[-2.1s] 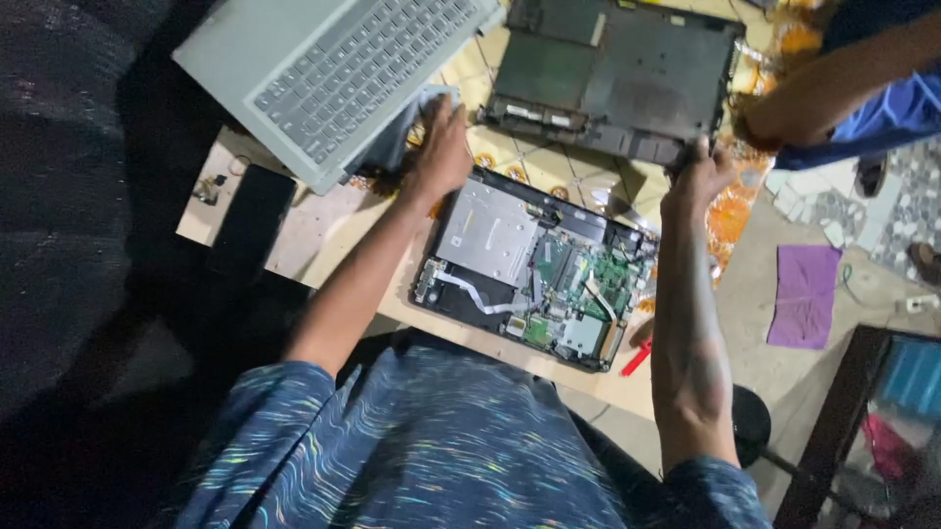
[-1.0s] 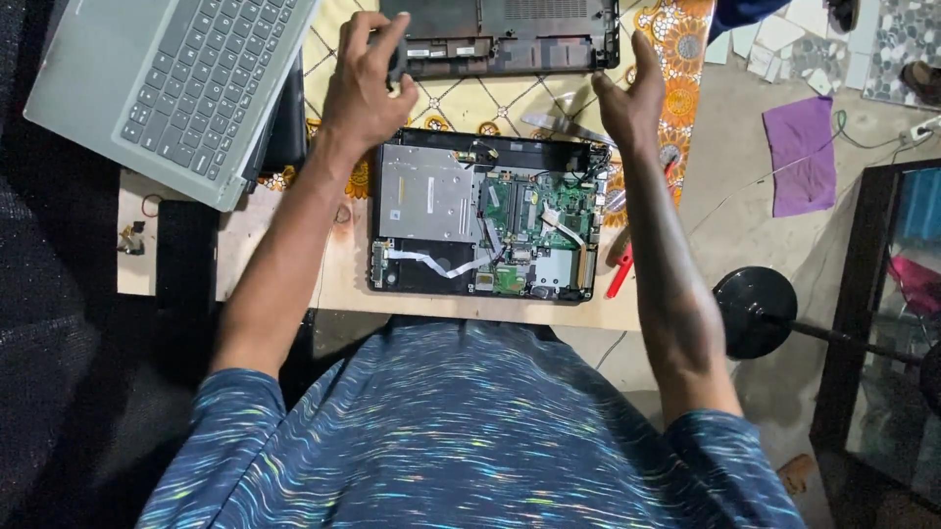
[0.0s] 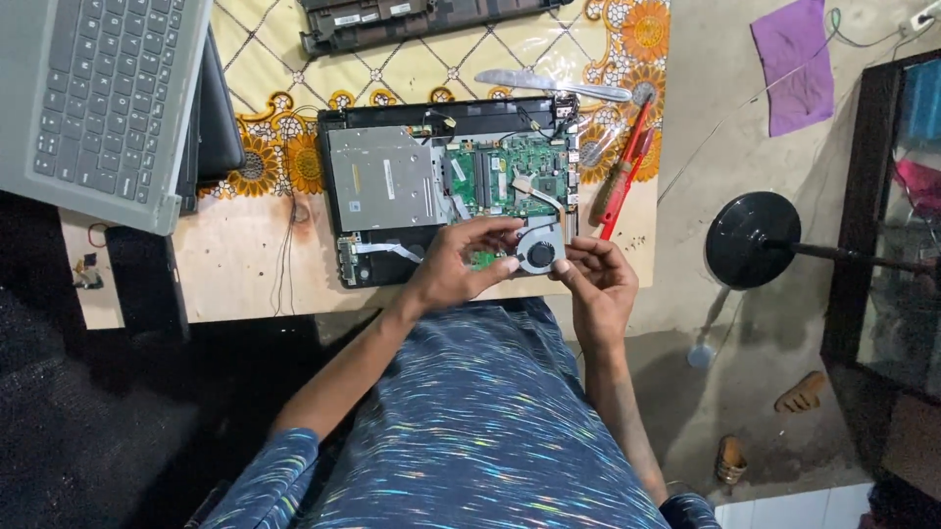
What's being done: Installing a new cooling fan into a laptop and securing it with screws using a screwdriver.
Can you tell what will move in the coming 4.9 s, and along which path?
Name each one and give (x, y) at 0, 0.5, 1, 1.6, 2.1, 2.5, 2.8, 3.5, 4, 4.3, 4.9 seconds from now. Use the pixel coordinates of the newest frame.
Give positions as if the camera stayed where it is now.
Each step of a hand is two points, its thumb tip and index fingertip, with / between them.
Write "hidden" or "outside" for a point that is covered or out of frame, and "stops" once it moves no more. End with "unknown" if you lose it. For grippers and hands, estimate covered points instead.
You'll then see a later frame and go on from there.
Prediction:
silver laptop cooling fan: (540, 250) (556, 304) (564, 308) (562, 293) (558, 243) (532, 239) (531, 238) (532, 238) (534, 239) (531, 239) (557, 243)
left hand: (515, 270)/(522, 228) (510, 323)/(518, 311) (529, 336)/(533, 331) (504, 302)/(529, 308) (477, 251)/(488, 216) (515, 261)/(522, 211) (516, 258)/(522, 210) (512, 223)/(507, 215) (496, 229)/(495, 230) (502, 232)/(502, 230) (512, 225)/(514, 215)
right hand: (557, 263)/(577, 241) (573, 309)/(605, 300) (585, 322)/(614, 311) (583, 295)/(603, 293) (574, 252)/(588, 239) (547, 248)/(558, 235) (545, 248)/(554, 234) (545, 253)/(556, 233) (550, 253)/(558, 234) (548, 254)/(552, 236) (572, 257)/(586, 244)

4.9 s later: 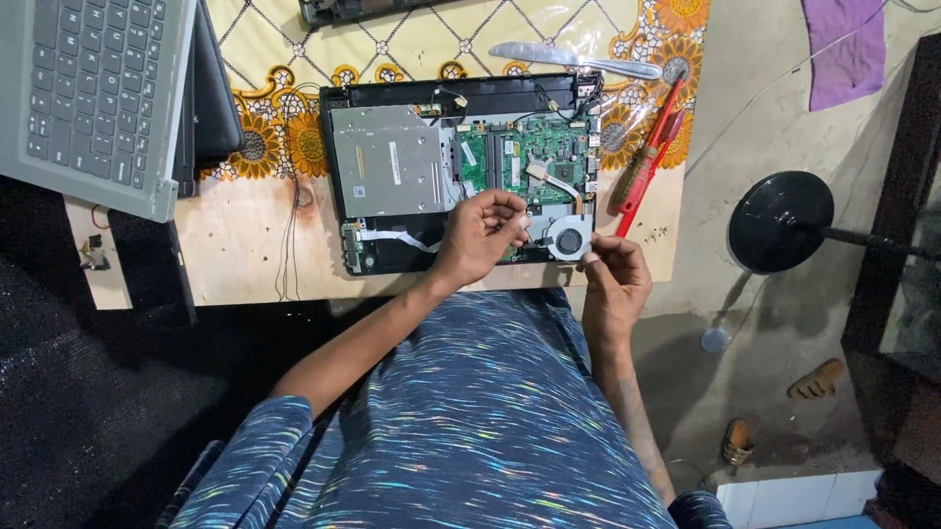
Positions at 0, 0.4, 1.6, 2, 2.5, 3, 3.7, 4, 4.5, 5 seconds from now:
left hand: (522, 217)/(525, 207) (530, 213)/(533, 206) (537, 202)/(533, 206) (523, 206)/(538, 187) (525, 218)/(537, 218) (534, 227)/(540, 221) (537, 229)/(541, 221) (522, 207)/(531, 204) (537, 202)/(544, 210) (531, 200)/(531, 209)

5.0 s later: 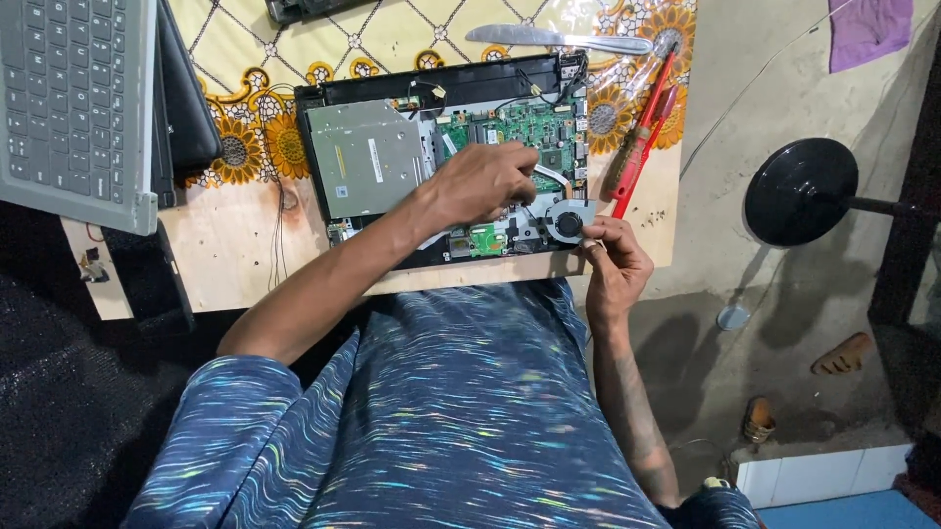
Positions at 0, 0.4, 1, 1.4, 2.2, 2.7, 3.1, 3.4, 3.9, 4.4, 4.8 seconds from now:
silver laptop cooling fan: (568, 222) (568, 221) (564, 222) (564, 224) (565, 223) (566, 220) (568, 223) (572, 234) (571, 241) (571, 234) (542, 230)
left hand: (517, 192)/(517, 202) (519, 195)/(520, 201) (519, 194)/(533, 185) (517, 196)/(519, 199) (512, 192)/(512, 196) (515, 193)/(517, 197) (518, 200)/(519, 202) (507, 221)/(513, 217) (515, 210)/(527, 202) (516, 207)/(518, 199) (513, 205)/(516, 195)
right hand: (581, 240)/(585, 229) (581, 239)/(585, 229) (578, 241)/(582, 230) (580, 241)/(583, 231) (580, 240)/(583, 230) (579, 238)/(583, 228) (584, 240)/(587, 232) (584, 249)/(589, 242) (588, 245)/(587, 243) (564, 231)/(565, 231) (523, 213)/(525, 211)

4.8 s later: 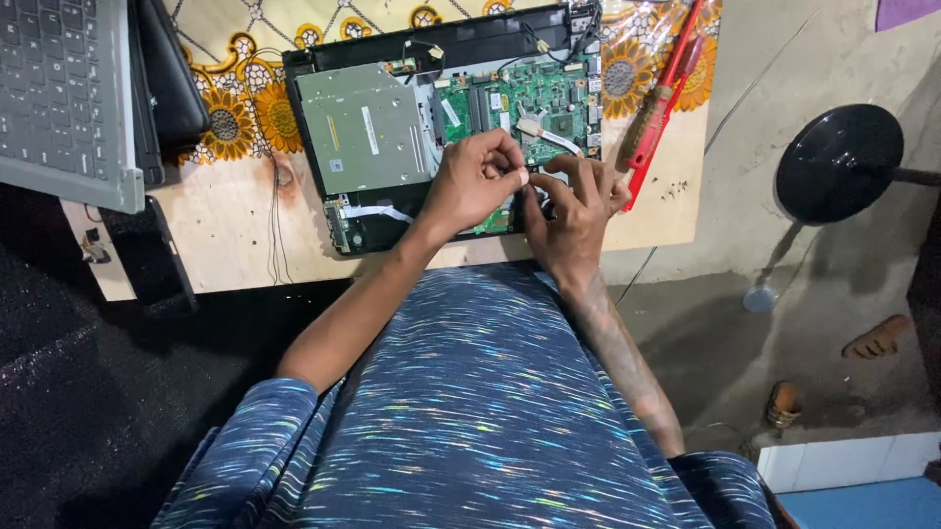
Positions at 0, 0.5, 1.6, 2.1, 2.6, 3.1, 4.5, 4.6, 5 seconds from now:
left hand: (519, 176)/(521, 165) (517, 173)/(524, 165) (510, 161)/(511, 152) stops

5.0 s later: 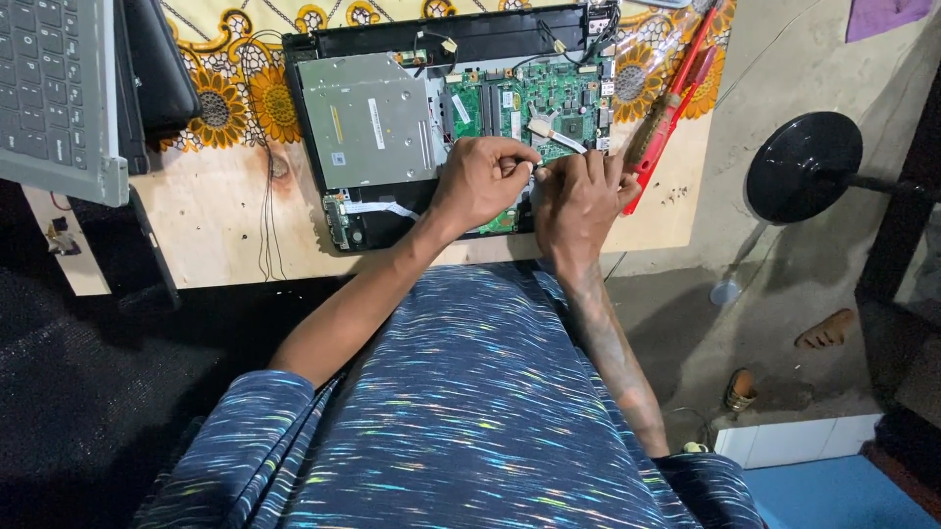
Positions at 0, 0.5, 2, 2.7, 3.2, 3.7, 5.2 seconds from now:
right hand: (546, 173)/(553, 178) (542, 169)/(554, 177) (546, 157)/(538, 161) stops

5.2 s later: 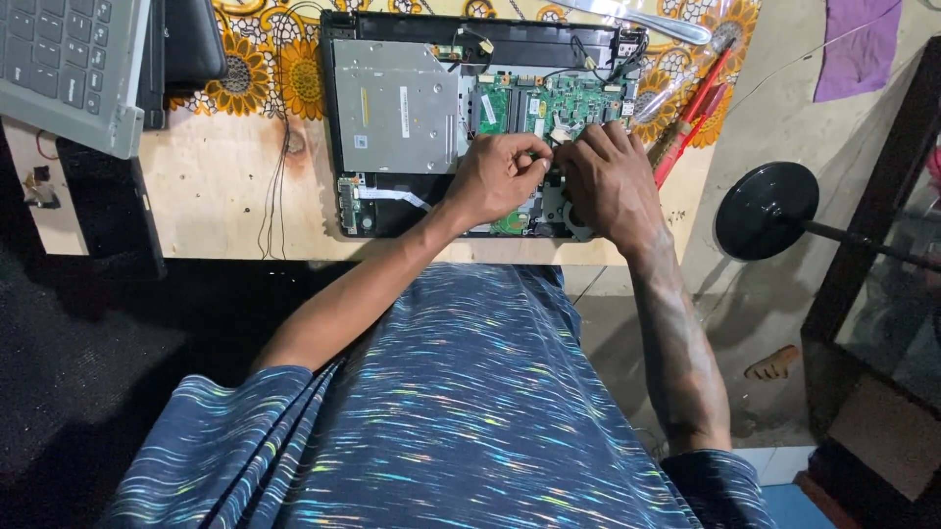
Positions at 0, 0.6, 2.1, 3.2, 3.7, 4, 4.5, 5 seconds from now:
left hand: (539, 164)/(551, 163) (538, 164)/(550, 164) (540, 173)/(554, 164) (543, 182)/(548, 187) (546, 181)/(548, 187) (545, 170)/(551, 176) (547, 179)/(547, 185) (547, 182)/(543, 191)
right hand: (563, 164)/(562, 163) (561, 165)/(562, 162) (574, 170)/(573, 167) (568, 185)/(564, 184) (560, 184)/(560, 187) (558, 185)/(563, 185) (559, 179)/(564, 180) (558, 177)/(564, 180)

